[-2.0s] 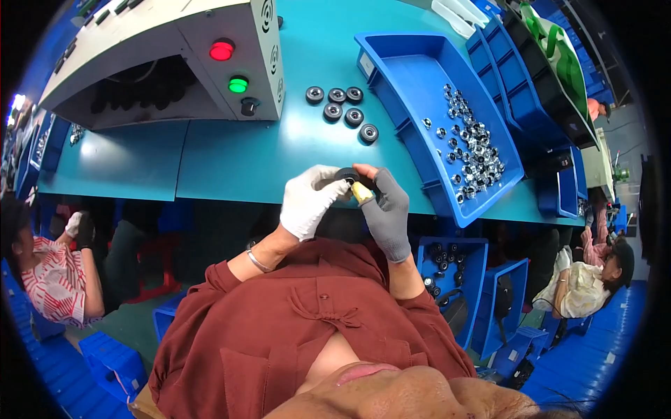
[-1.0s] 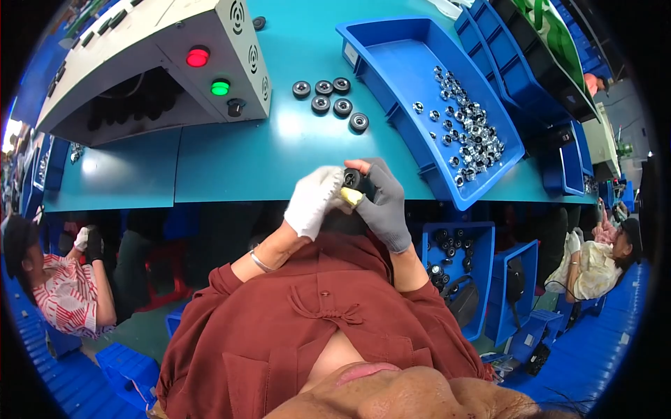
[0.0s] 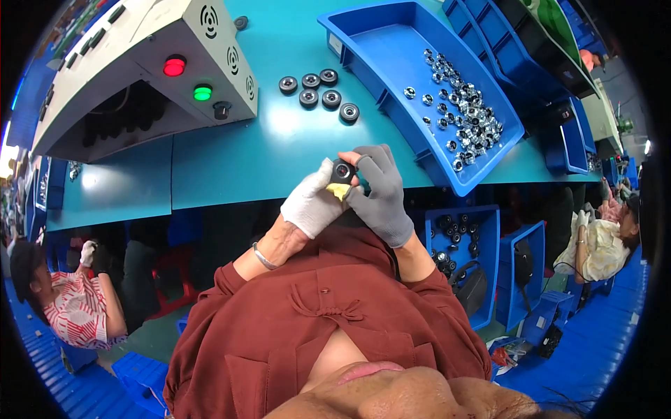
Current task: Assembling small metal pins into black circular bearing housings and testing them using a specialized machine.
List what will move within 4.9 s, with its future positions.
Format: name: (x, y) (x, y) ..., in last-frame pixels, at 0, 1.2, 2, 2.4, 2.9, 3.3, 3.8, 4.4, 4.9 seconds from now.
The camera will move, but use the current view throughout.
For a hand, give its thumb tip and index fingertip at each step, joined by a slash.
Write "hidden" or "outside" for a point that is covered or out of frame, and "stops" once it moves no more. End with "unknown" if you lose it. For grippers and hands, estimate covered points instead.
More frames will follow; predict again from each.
black wheel with chrome hub: (342, 172) (345, 167) (346, 170) (265, 163) (286, 135) (302, 114) (322, 91) stops
small chrome hub: hidden hidden hidden hidden hidden hidden hidden (449, 100) (334, 150)
left hand: (325, 160)/(346, 163) (338, 164)/(347, 163) (343, 175)/(349, 169) (265, 168)/(264, 159) (308, 132)/(297, 122) (327, 123)/(323, 102) (176, 90)/(173, 82) (187, 82)/(184, 69) (265, 164)/(283, 142)
right hand: (351, 186)/(348, 160) (360, 170)/(348, 158) (360, 167)/(348, 163) (387, 184)/(375, 168) (386, 184)/(374, 170) (468, 95)/(463, 86) (449, 101)/(449, 93) (449, 108)/(451, 99) (345, 163)/(332, 141)

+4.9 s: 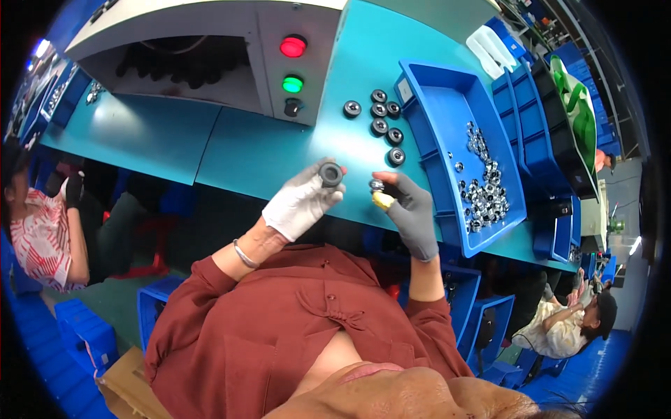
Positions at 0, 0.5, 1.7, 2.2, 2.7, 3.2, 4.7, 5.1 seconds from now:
black ring housing: (330, 174) (357, 180) (367, 182) (375, 185) (373, 188) (369, 188) (359, 199) (356, 202)
small chrome hub: (376, 185) (390, 186) (397, 192) (379, 189) (375, 191) (369, 192) hidden hidden
left hand: (316, 176)/(333, 161) (351, 185)/(357, 164) (350, 172)/(367, 175) (364, 183)/(374, 174) (363, 183)/(373, 179) (370, 193)/(371, 180) (364, 207)/(364, 197) (357, 210)/(358, 201)
right hand: (383, 200)/(377, 177) (390, 196)/(391, 175) (396, 202)/(402, 186) (384, 201)/(388, 183) (377, 200)/(381, 184) (374, 203)/(380, 182) (375, 210)/(370, 189) (373, 211)/(369, 194)

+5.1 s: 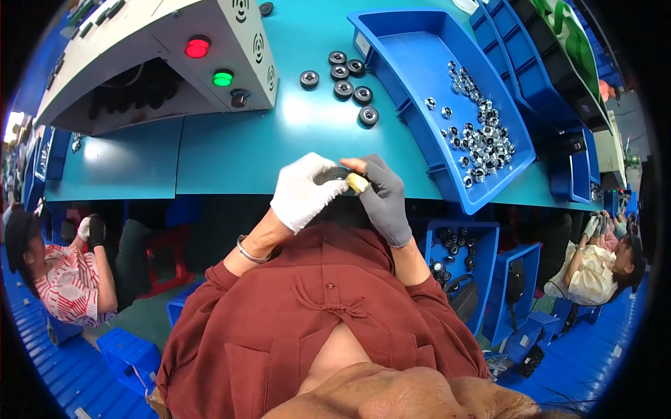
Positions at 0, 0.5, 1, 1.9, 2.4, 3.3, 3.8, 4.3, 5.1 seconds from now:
black ring housing: (334, 175) (329, 170) (334, 167) (341, 166) (347, 171) (331, 158) (340, 165) (347, 164) (353, 153)
small chrome hub: hidden hidden (336, 169) (345, 170) (351, 171) (344, 169) (340, 168) hidden hidden
left hand: (338, 183)/(338, 173) (333, 177)/(333, 169) (329, 169)/(334, 165) (346, 171)/(343, 159) (332, 154)/(352, 158) (345, 171)/(340, 145) (337, 170)/(338, 155) (338, 158)/(349, 159) (349, 147)/(351, 141)
right hand: (355, 181)/(345, 164) (351, 179)/(336, 159) (353, 170)/(339, 156) (346, 183)/(343, 158) (350, 182)/(344, 156) (354, 179)/(356, 145) (356, 171)/(347, 159) (357, 174)/(349, 153) (367, 176)/(362, 148)

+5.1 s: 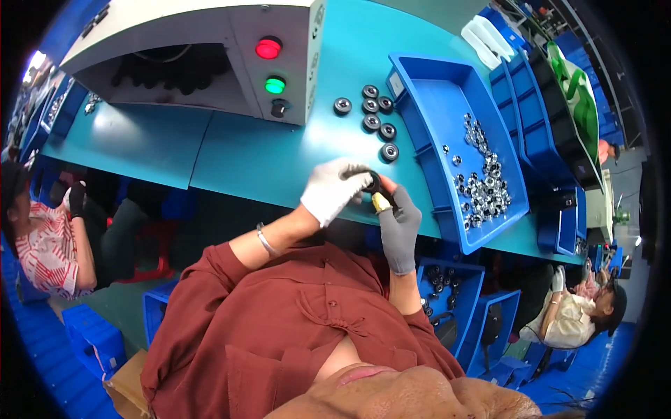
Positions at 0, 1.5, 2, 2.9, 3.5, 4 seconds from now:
black ring housing: (371, 181) (362, 118) stops
black ring housing: hidden hidden hidden (336, 189) (340, 187) (349, 184)
small chrome hub: hidden hidden (480, 173) (426, 188) (389, 198) (382, 198)
left hand: (367, 175)/(368, 170) (227, 58)/(229, 51) (222, 56)/(220, 52) (335, 204)/(330, 161) (343, 203)/(333, 165) (330, 177)/(354, 171)
right hand: (378, 204)/(378, 178) (471, 179)/(470, 167) (479, 181)/(478, 166) (396, 204)/(394, 184) (388, 209)/(388, 191) (386, 206)/(385, 189)

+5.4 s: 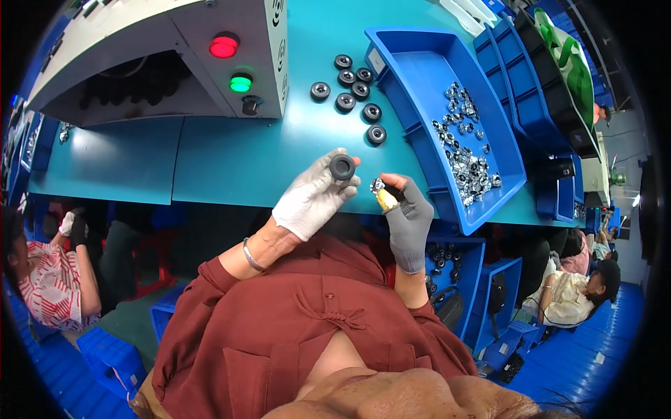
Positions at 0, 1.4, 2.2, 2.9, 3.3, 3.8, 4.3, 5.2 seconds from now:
black ring housing: (342, 167) (343, 182) (377, 178) (386, 185) (387, 191) (371, 176) (360, 173) (357, 170)
small chrome hub: (377, 185) (365, 188) (378, 182) (386, 185) (386, 191) (389, 192) (386, 189) (384, 194)
left hand: (327, 170)/(344, 151) (350, 199)/(324, 150) (381, 195)/(361, 145) (387, 202)/(384, 170) (392, 208)/(384, 176) (366, 186)/(371, 164) (351, 175)/(361, 170) (352, 178)/(354, 165)
right hand: (384, 197)/(383, 177) (372, 198)/(370, 179) (386, 195)/(377, 176) (394, 201)/(390, 180) (392, 201)/(389, 182) (405, 199)/(393, 184) (393, 193)/(385, 180) (365, 193)/(364, 187)

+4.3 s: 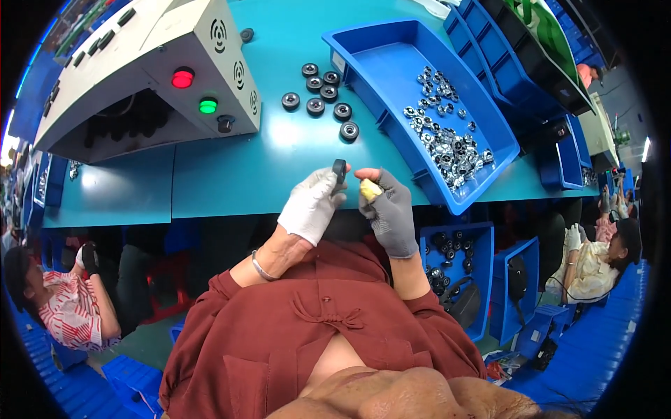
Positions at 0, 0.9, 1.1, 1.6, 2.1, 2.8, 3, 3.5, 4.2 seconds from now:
black ring housing: (339, 172) (336, 169) (341, 174) (337, 162) (350, 172) (339, 168) (347, 174) (355, 173) (355, 174)
small chrome hub: (365, 182) (365, 188) (366, 188) (381, 177) (373, 185) (372, 170) (371, 168) (356, 174) (358, 179)
left hand: (328, 174)/(340, 169) (332, 178)/(334, 166) (335, 180)/(337, 166) (337, 178)/(329, 158) (345, 186)/(345, 175) (331, 167)/(340, 163) (335, 169)/(346, 162) (348, 171)/(363, 168) (356, 181)/(356, 167)
right hand: (372, 185)/(362, 174) (346, 190)/(345, 184) (345, 190)/(347, 185) (361, 180)/(360, 174) (355, 183)/(353, 181) (371, 180)/(359, 160) (369, 177)/(366, 145) (364, 187)/(360, 156) (363, 190)/(367, 166)

